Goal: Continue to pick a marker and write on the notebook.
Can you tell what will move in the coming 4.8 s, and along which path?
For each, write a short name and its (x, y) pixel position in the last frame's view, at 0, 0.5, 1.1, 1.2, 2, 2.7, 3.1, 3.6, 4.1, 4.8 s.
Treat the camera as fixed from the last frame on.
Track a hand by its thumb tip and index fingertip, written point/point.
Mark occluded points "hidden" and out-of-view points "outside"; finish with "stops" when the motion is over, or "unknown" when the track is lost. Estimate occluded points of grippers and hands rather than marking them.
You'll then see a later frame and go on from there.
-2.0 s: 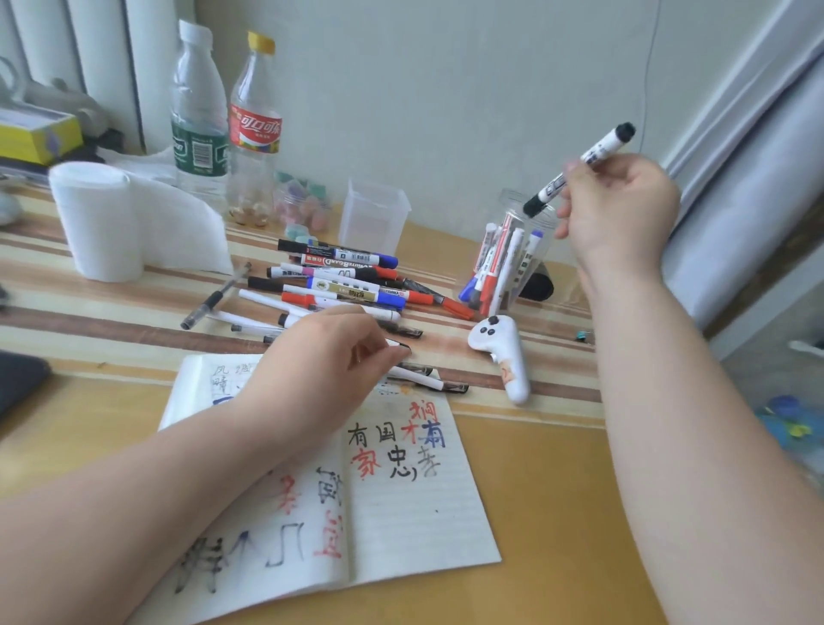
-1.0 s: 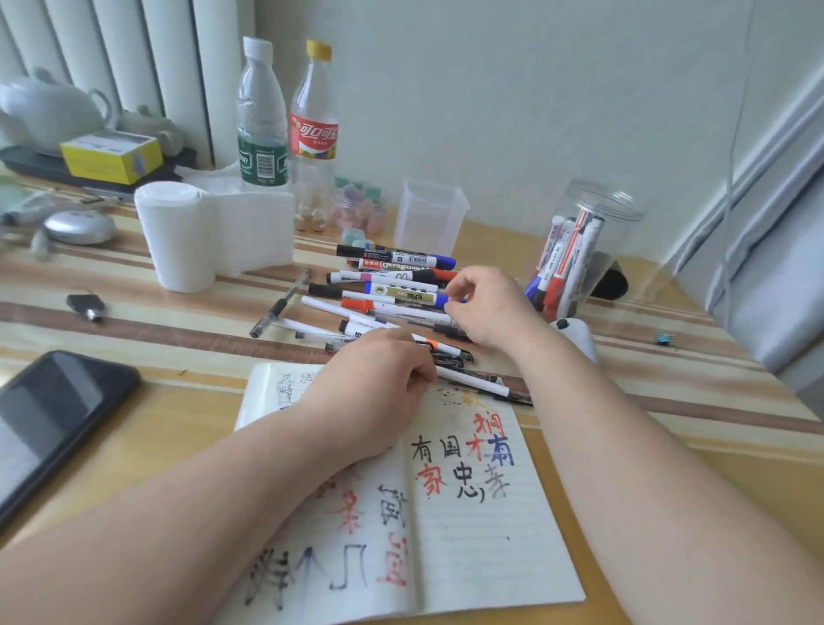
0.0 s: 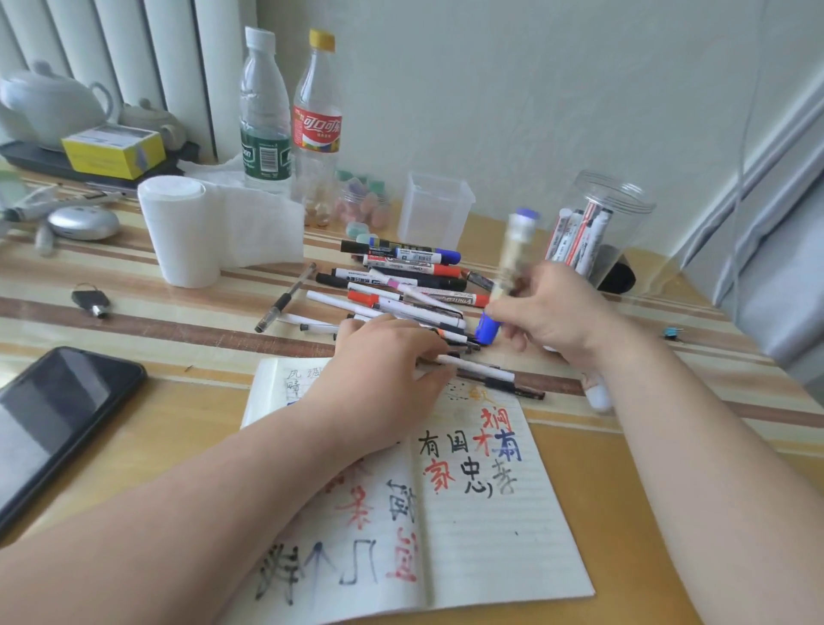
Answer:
white marker with blue cap and gold label: (506, 276) (507, 370) (521, 382) (527, 380) (609, 437) (601, 451) (606, 447) (609, 445) (609, 441) (632, 435)
left hand: (456, 355)/(450, 350) (485, 385)/(467, 379) (509, 400)/(483, 407) (512, 397)/(487, 402) (459, 419)/(507, 413) (456, 428)/(524, 417) (453, 426)/(523, 414) (456, 429)/(526, 416) (455, 431)/(525, 413) (482, 422)/(516, 350)
right hand: (487, 312)/(498, 313) (499, 364)/(494, 365) (493, 369)/(508, 380) (499, 368)/(514, 379) (561, 449)/(559, 444) (554, 464)/(558, 470) (561, 461)/(566, 471) (570, 464)/(574, 469) (561, 453)/(568, 459) (581, 441)/(582, 441)

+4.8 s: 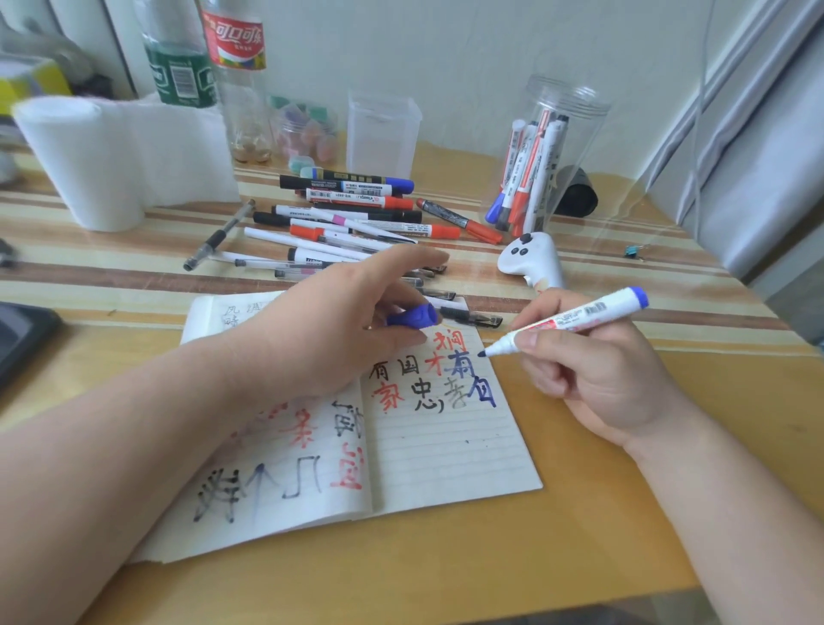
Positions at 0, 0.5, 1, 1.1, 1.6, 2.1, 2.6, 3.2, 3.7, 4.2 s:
white marker with blue cap and gold label: (564, 322) (510, 216) (462, 259) (456, 262) (461, 253) (451, 258) (439, 273) (428, 245) (420, 255) outside
left hand: (421, 332)/(451, 254) (406, 280)/(402, 270) (405, 288)/(413, 275) (405, 285)/(409, 273) (401, 267)/(393, 271) (395, 258)/(386, 267) (399, 269)/(369, 274) (389, 264)/(380, 250) (354, 216)/(361, 239) (396, 229)/(350, 276)
right hand: (520, 340)/(521, 339) (471, 221)/(466, 225) (442, 264)/(435, 261) (439, 270)/(424, 262) (467, 249)/(448, 246) (463, 246)/(432, 240) (438, 276)/(426, 273) (448, 247)/(436, 236) (424, 222)/(421, 237) outside

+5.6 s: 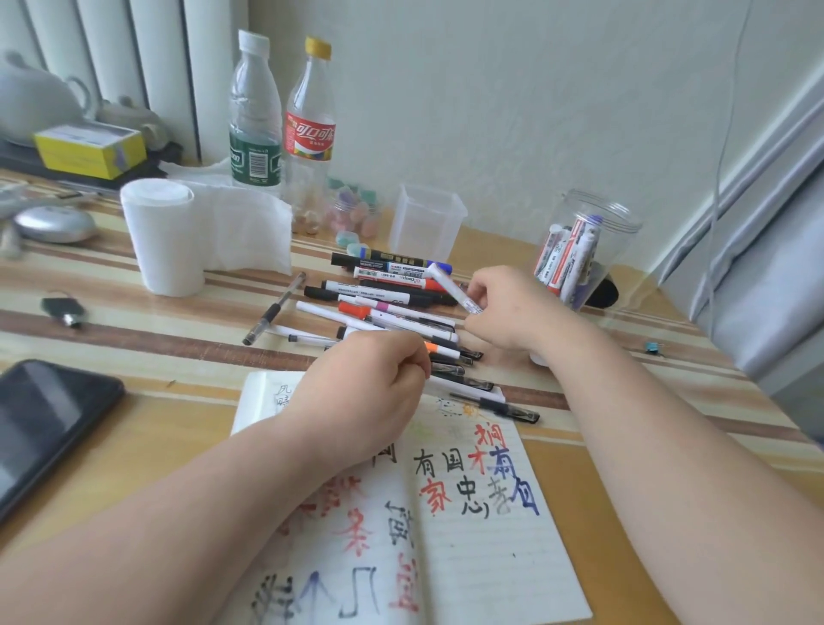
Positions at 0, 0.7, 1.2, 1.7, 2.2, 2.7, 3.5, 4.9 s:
whiteboard marker with red cap and red label: (460, 295) (549, 429) (608, 449) (604, 511) (539, 507) (522, 517) (525, 529) (601, 503)
left hand: (400, 361)/(422, 380) (484, 408)/(472, 420) (500, 401)/(501, 399) (453, 472)/(477, 433) (453, 496)/(474, 438) (450, 494)/(473, 442) (450, 492)/(474, 443) (427, 415)/(474, 372)
right hand: (475, 320)/(471, 308) (465, 394)/(478, 393) (511, 379)/(521, 394) (537, 508)/(521, 480) (469, 519)/(476, 515) (457, 532)/(469, 533) (462, 549)/(466, 544) (520, 489)/(514, 474)

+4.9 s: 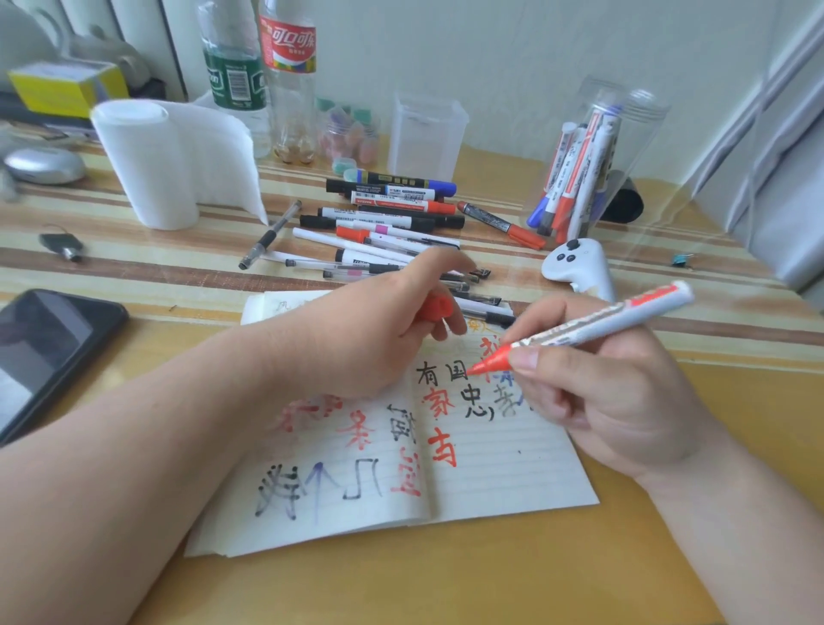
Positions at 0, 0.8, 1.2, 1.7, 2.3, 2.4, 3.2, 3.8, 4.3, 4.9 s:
whiteboard marker with red cap and red label: (581, 329) (547, 249) (520, 272) (499, 267) (489, 248) (488, 246) outside (663, 73) (622, 140) (622, 140)
white retractable marker with red clicker: (382, 241) (382, 241) (382, 241) (382, 241) (382, 241) (382, 241) (382, 241) (382, 241) (382, 241) (410, 219)
left hand: (425, 315)/(472, 267) (454, 318)/(479, 236) (476, 295)/(458, 275) (463, 284)/(446, 285) (455, 284)/(440, 279) (448, 262)/(439, 261) (437, 271)/(442, 276) (447, 267)/(450, 277) (414, 263)/(413, 276) (413, 256)/(411, 269)
right hand: (515, 367)/(511, 356) (498, 261)/(493, 272) (492, 279)/(487, 273) (495, 250)/(466, 274) (488, 235)/(477, 250) (498, 226)/(482, 248) outside (536, 127)/(539, 130) (438, 237)/(432, 238) (448, 242)/(464, 241)

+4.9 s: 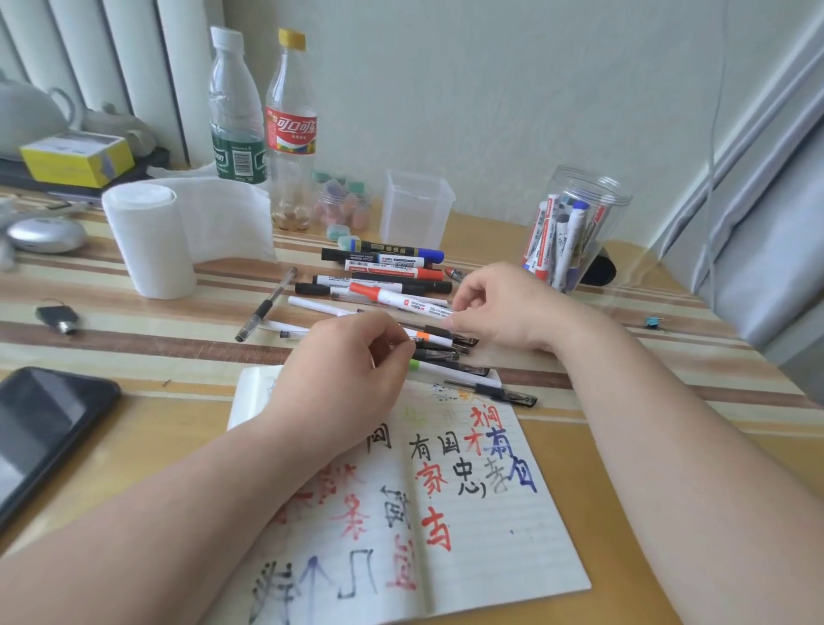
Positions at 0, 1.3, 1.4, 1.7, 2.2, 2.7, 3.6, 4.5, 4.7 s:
white retractable marker with red clicker: (403, 302) (562, 399) (562, 403) (566, 397) (568, 388) (548, 477) (532, 484) (537, 476) (539, 477)
left hand: (407, 339)/(405, 352) (445, 335)/(442, 388) (445, 338)/(441, 392) (452, 348)/(446, 402) (437, 436)/(432, 423) (456, 470)/(440, 412) (458, 469)/(443, 406) stops
right hand: (439, 320)/(454, 319) (590, 317)/(581, 370) (589, 323)/(582, 372) (551, 311)/(581, 365) (545, 315)/(512, 385) (483, 500)/(477, 491) (463, 515)/(474, 510) (467, 503)/(483, 502) (475, 505)/(482, 504)

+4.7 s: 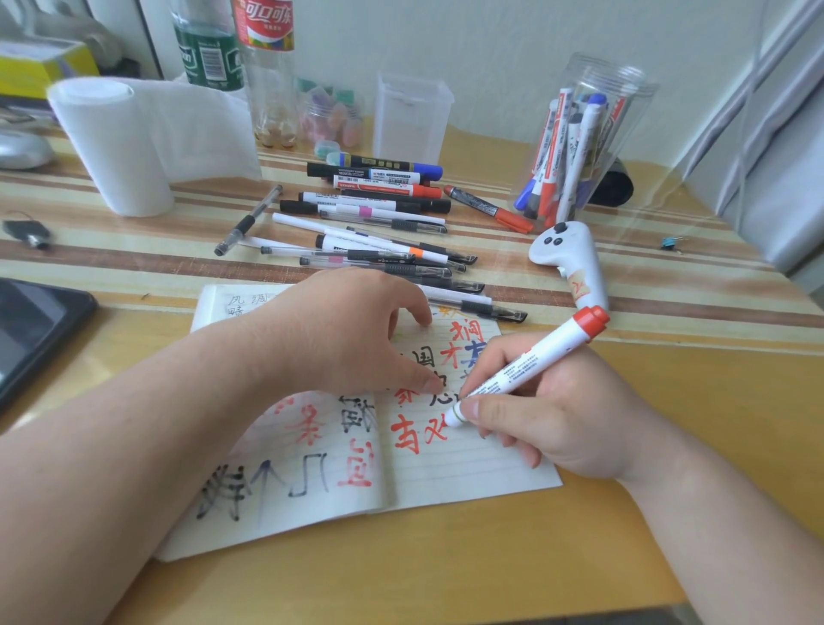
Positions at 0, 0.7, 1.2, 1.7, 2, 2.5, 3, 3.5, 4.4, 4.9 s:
white retractable marker with red clicker: (527, 366) (531, 362) (529, 366) (533, 359) (530, 372) (537, 360) (546, 235) (507, 273) (529, 171) outside
left hand: (451, 378)/(436, 319) (450, 381)/(437, 320) (451, 378)/(436, 317) (452, 378)/(437, 318) (452, 377)/(439, 318) (449, 380)/(437, 320) (417, 277)/(422, 275) (406, 225)/(385, 271) (408, 241)/(420, 228) (403, 249)/(414, 247)
right hand: (463, 407)/(471, 407) (469, 403)/(482, 404) (465, 410)/(476, 410) (470, 399)/(485, 404) (467, 421)/(479, 423) (483, 410)/(493, 406) (505, 173)/(525, 199) (537, 200)/(534, 235) (529, 146)/(519, 188) outside

